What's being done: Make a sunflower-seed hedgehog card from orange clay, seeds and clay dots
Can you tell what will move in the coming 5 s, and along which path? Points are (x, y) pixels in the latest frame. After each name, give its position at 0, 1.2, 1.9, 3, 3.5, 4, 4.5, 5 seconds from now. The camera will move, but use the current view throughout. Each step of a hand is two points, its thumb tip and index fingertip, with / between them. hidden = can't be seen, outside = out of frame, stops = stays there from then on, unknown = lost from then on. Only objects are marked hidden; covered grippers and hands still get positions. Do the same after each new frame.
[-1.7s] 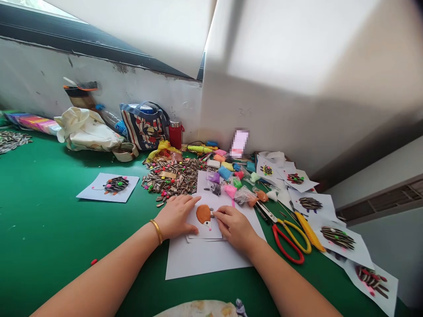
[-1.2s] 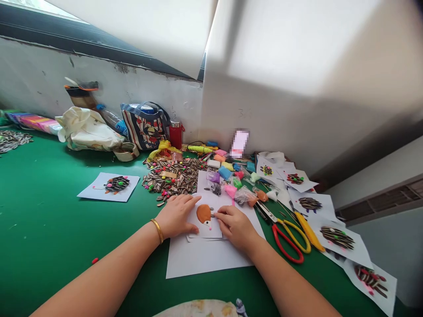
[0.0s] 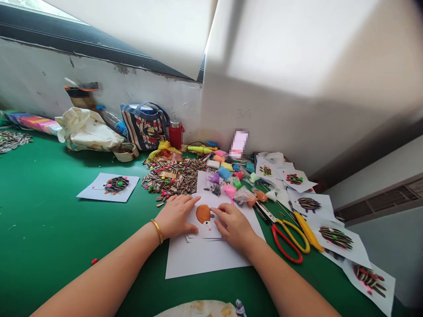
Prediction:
right hand: (217, 221)/(211, 210) (216, 215)/(211, 209) (218, 213)/(212, 213) (218, 221)/(210, 217) (218, 217)/(212, 211) stops

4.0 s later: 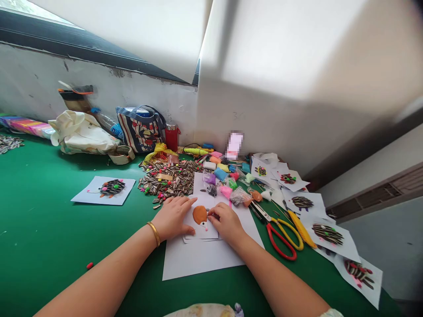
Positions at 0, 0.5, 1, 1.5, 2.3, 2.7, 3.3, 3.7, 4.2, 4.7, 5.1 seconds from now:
white card with orange clay hedgehog: (201, 217) (201, 217) (201, 217) (201, 217) (201, 217) (201, 217) (197, 211) (193, 211) (210, 219) (208, 212) (207, 211)
left hand: (193, 233)/(197, 200) (193, 234)/(197, 200) (193, 234)/(197, 200) (193, 233)/(197, 200) (193, 233)/(197, 200) (192, 232)/(197, 201) (207, 243)/(203, 235) (207, 240)/(204, 236) (209, 235)/(206, 240) (194, 219)/(191, 219) (195, 225)/(202, 203)
right hand: (210, 217)/(208, 216) (214, 216)/(207, 210) (212, 215)/(206, 208) (214, 216)/(207, 209) (217, 217)/(209, 208) (220, 215)/(212, 200) (223, 214)/(219, 195) (220, 219)/(218, 194) (226, 206)/(225, 192) (229, 211)/(223, 195) (226, 213)/(217, 202)

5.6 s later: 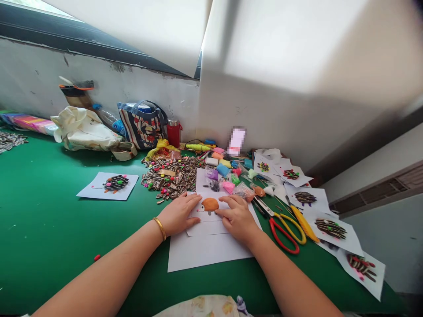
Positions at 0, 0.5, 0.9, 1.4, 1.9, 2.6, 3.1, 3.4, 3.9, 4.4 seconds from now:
left hand: (198, 220)/(204, 199) (198, 218)/(212, 207) (200, 219)/(214, 209) (200, 221)/(214, 209) (202, 223)/(214, 207) (201, 225)/(206, 203) (201, 223)/(208, 203) (200, 217)/(204, 209) (194, 204)/(202, 197) (192, 201)/(194, 198)
right hand: (226, 215)/(215, 212) (228, 212)/(217, 207) (227, 216)/(214, 207) (226, 216)/(212, 205) (226, 218)/(213, 213) (219, 218)/(217, 199) (219, 218)/(217, 199) (220, 218)/(217, 198) (220, 219)/(214, 200) (233, 202)/(232, 196)

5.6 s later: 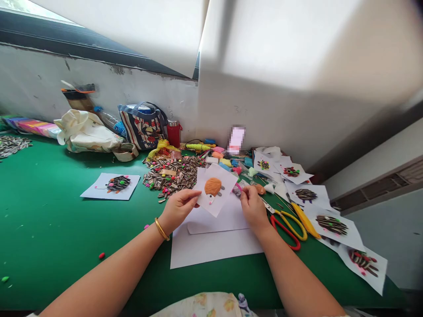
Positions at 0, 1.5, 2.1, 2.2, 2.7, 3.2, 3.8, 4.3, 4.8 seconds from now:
white card with orange clay hedgehog: (214, 188) (203, 197) (204, 200) stops
pink plastic clay tool: (240, 189) (243, 199) (228, 211) (228, 214) (225, 211) (217, 215) (221, 212) (217, 212) (216, 212)
left hand: (197, 199)/(202, 194) (202, 210)/(201, 214) (202, 218)/(199, 219) stops
right hand: (243, 193)/(242, 192) (236, 196)/(238, 198) (231, 210)/(227, 214) (228, 212)/(229, 219) (226, 214)/(226, 215) (217, 215)/(217, 220) (223, 214)/(217, 213) (226, 217)/(218, 219) (226, 218)/(218, 219)

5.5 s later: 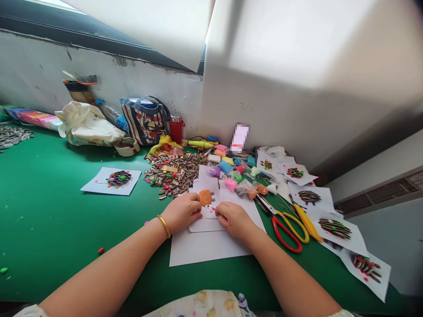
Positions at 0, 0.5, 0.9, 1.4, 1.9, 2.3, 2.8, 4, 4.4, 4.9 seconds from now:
white card with orange clay hedgehog: (205, 199) (205, 199) (205, 199) (206, 199) (214, 208) (211, 205) stops
pink plastic clay tool: (215, 210) (216, 211) (219, 211) (237, 206) stops
left hand: (201, 214)/(199, 214) (201, 214)/(199, 214) (202, 215)/(198, 214) (199, 215)/(197, 217) (193, 215)/(195, 221) (189, 199)/(192, 202) (200, 223)/(202, 199) (193, 176)/(190, 175) (192, 169)/(194, 170) (181, 147)/(183, 151)
right hand: (224, 216)/(218, 219) (224, 215)/(218, 219) (226, 215)/(221, 218) (243, 205)/(234, 195) (236, 196)/(234, 186) (234, 208)/(227, 192) (234, 208)/(226, 198) (227, 204)/(221, 193) stops

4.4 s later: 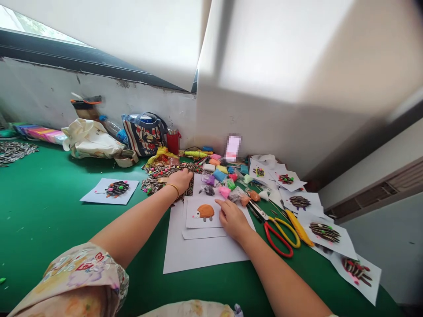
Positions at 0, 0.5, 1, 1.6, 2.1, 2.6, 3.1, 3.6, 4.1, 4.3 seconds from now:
white card with orange clay hedgehog: (206, 212) (206, 212) (206, 212) (208, 217) stops
handful of sunflower seeds: hidden hidden (166, 167) (179, 191) (180, 197) (177, 197) (176, 197) (181, 196) stops
left hand: (188, 178)/(190, 179) (177, 158)/(179, 162) (166, 162)/(165, 162) (181, 183)/(179, 186) (181, 187)/(182, 190) (179, 184)/(181, 188) (177, 187)/(180, 187) (176, 187)/(183, 185) stops
right hand: (222, 211)/(215, 201) (222, 211)/(215, 200) (223, 211)/(216, 201) (227, 215)/(217, 202) (221, 212)/(213, 204) (189, 192)/(187, 184) (216, 166)/(215, 170) (193, 187)/(190, 185) (188, 179)/(185, 177) (184, 184)/(183, 184)

